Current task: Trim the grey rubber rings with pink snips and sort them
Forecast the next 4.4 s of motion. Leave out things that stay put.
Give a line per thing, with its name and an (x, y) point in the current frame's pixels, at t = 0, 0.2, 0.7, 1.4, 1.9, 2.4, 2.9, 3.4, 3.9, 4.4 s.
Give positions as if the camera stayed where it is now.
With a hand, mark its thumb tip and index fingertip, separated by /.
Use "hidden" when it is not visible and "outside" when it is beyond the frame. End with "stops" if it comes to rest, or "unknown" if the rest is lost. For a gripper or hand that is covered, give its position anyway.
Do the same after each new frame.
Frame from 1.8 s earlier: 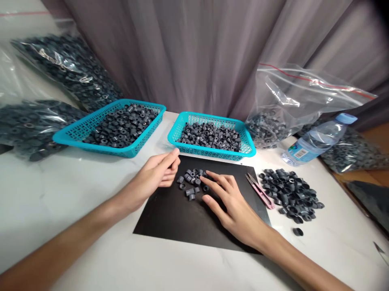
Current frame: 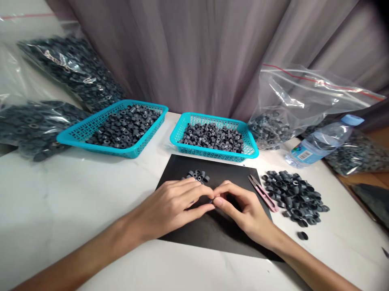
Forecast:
small dark grey rubber ring: (213, 200) (214, 199) (212, 198) (211, 194) (223, 197) (223, 197) (223, 197) hidden hidden hidden
handful of grey rubber rings: hidden (193, 199) (192, 199) (197, 198) (204, 221) (201, 220) (202, 219) (180, 184) (177, 177) hidden
left hand: (209, 205)/(212, 199) (209, 204)/(211, 196) (206, 200)/(210, 197) (215, 197)/(207, 203) (217, 209)/(211, 217) (216, 210)/(216, 210) (218, 201)/(208, 222) (192, 169)/(186, 182) (188, 166)/(186, 174) (202, 189)/(190, 195)
right hand: (216, 201)/(211, 200) (217, 200)/(211, 198) (216, 199)/(211, 195) (222, 198)/(219, 195) (226, 216)/(214, 205) (215, 223)/(214, 217) (217, 222)/(210, 213) (207, 219)/(200, 206) (203, 225)/(195, 205) (228, 194)/(225, 200)

